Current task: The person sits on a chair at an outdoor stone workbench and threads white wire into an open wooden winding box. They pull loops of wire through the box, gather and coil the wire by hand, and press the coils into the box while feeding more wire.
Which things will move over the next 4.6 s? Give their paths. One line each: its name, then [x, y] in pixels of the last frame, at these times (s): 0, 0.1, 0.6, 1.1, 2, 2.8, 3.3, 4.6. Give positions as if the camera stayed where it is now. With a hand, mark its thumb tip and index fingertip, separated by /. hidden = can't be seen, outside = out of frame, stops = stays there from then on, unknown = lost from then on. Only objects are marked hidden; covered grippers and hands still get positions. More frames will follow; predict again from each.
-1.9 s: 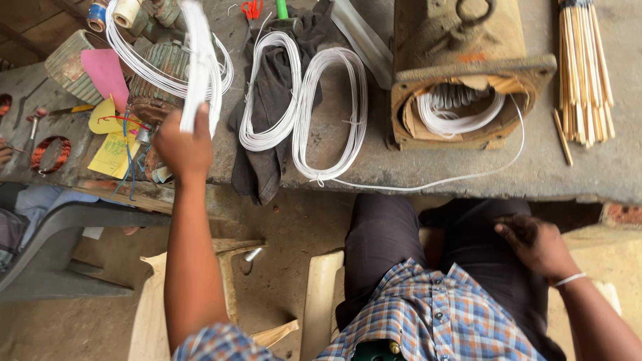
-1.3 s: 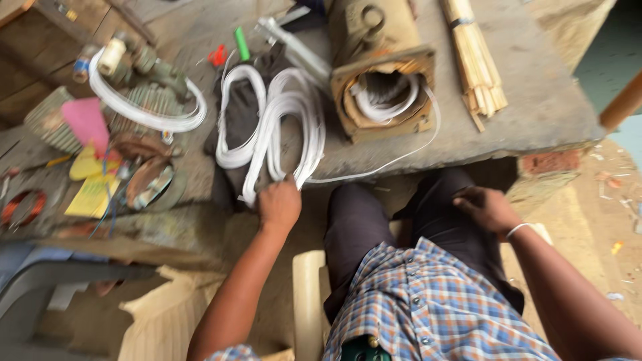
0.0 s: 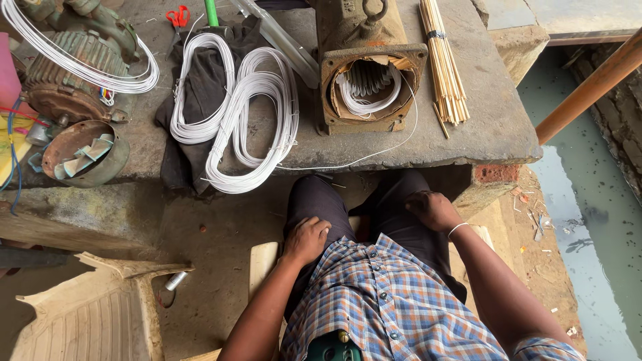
brown motor stator housing: [368, 58] [368, 58] [368, 58] [368, 58] [368, 58] [374, 43] [397, 36] [358, 45]
left hand: [325, 228]/[327, 226] [324, 228]/[326, 226] [323, 228]/[325, 226] [324, 230]/[325, 228] [331, 149]/[320, 130] [333, 157]/[318, 129] [333, 114]/[329, 102] [294, 101]/[291, 75]
right hand: [408, 207]/[407, 201] [408, 207]/[406, 202] [425, 155]/[437, 145] [436, 94]/[439, 76] [385, 42]/[397, 6] outside outside [476, 37]/[482, 38]

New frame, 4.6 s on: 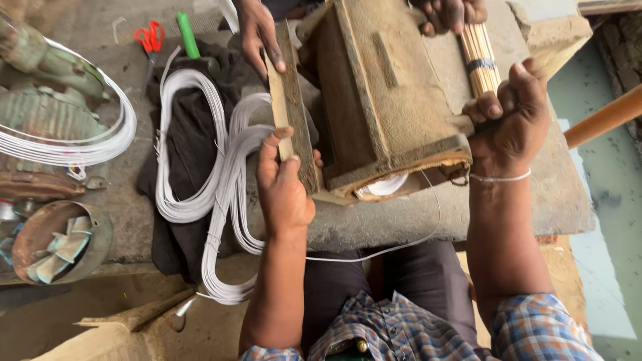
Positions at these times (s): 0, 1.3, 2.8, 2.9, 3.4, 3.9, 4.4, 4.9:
brown motor stator housing: [376, 100] [385, 117] [335, 138] [334, 139] [330, 135] [378, 120] [375, 162] [375, 162]
left hand: [299, 157]/[293, 129] [362, 173]/[285, 137] [307, 161]/[225, 151] [305, 162]/[222, 153] [309, 152]/[238, 141] [362, 163]/[318, 133] [308, 197]/[309, 186] [249, 222]/[253, 212]
right hand: [521, 76]/[527, 76] [439, 176]/[435, 174] [348, 308]/[334, 293] [348, 311]/[331, 297] [356, 298]/[340, 286] [367, 254]/[355, 248] [368, 229]/[369, 221] [379, 215]/[381, 210]

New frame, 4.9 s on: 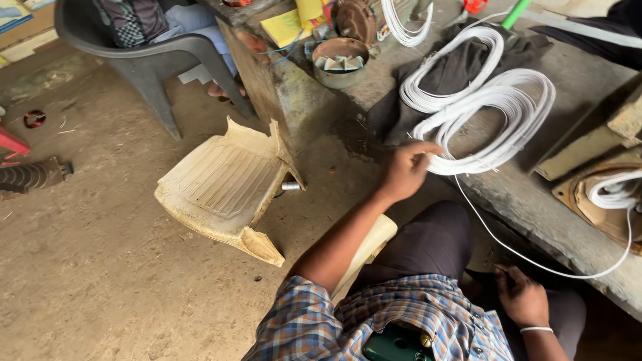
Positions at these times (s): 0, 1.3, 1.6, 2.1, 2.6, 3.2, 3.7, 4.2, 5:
left hand: [428, 152]/[440, 147] [145, 71]/[148, 68] [137, 56]/[140, 50] [152, 63]/[145, 61] [152, 63]/[155, 71] [150, 63]/[152, 67] [159, 83]/[163, 85] [192, 66]/[221, 74] [429, 167]/[427, 151]
right hand: [495, 268]/[499, 267] [427, 270]/[428, 263] [428, 272]/[430, 269] [429, 271]/[431, 271] [430, 272]/[433, 269] [430, 271]/[432, 268] [433, 270]/[434, 271] [467, 292]/[470, 279] [417, 264]/[430, 234]

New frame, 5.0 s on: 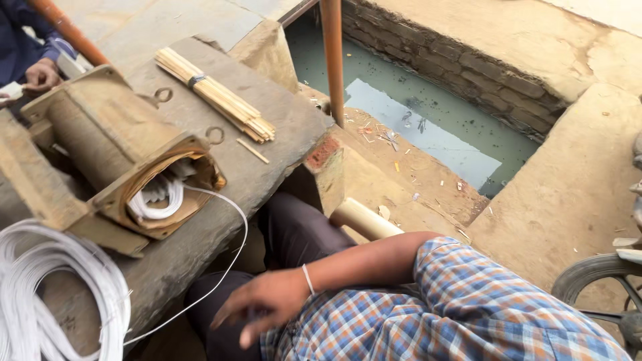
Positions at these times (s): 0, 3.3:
right hand: [250, 342]/[218, 325] [203, 203]/[186, 191]

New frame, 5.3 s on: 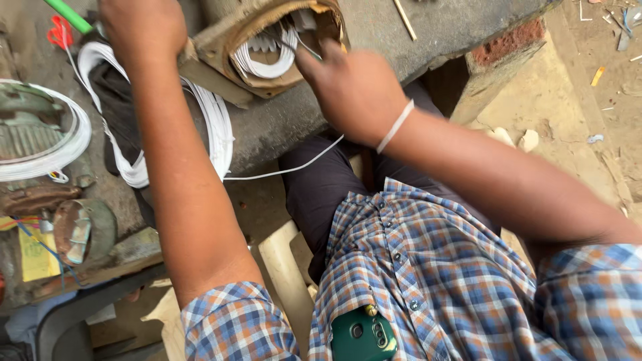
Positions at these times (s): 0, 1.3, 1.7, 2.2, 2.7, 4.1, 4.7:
white wire coil: [206, 135] [206, 135] [206, 135] [206, 135] [195, 136] [331, 215] [364, 210]
green-handled screwdriver: [313, 62] [359, 103] [258, 178] [146, 187] [109, 215] stops
right hand: [320, 75]/[303, 52] [383, 119]/[375, 98] [325, 196]/[312, 158] [343, 204]/[331, 185] [374, 201]/[354, 178] [323, 190]/[305, 132] [419, 170]/[432, 179]

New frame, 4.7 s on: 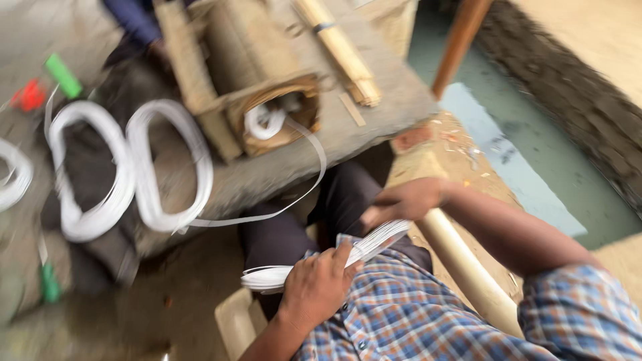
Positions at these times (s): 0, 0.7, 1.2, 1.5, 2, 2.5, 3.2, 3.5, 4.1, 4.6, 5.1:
white wire coil: [326, 261] [322, 253] [330, 247] [328, 245] [318, 245] [306, 234] [310, 236] [308, 242] [310, 228] [324, 234] [332, 243]
left hand: [356, 265]/[345, 240] [320, 257]/[299, 247] unknown
right hand: [369, 221]/[378, 234] [341, 249]/[327, 250] [327, 254]/[308, 246] [319, 246]/[308, 243] [320, 231]/[314, 229] [323, 252]/[323, 247] [314, 239]/[314, 234] [321, 231]/[336, 230] [319, 257]/[318, 249] [358, 246]/[354, 246] [319, 242]/[312, 229]

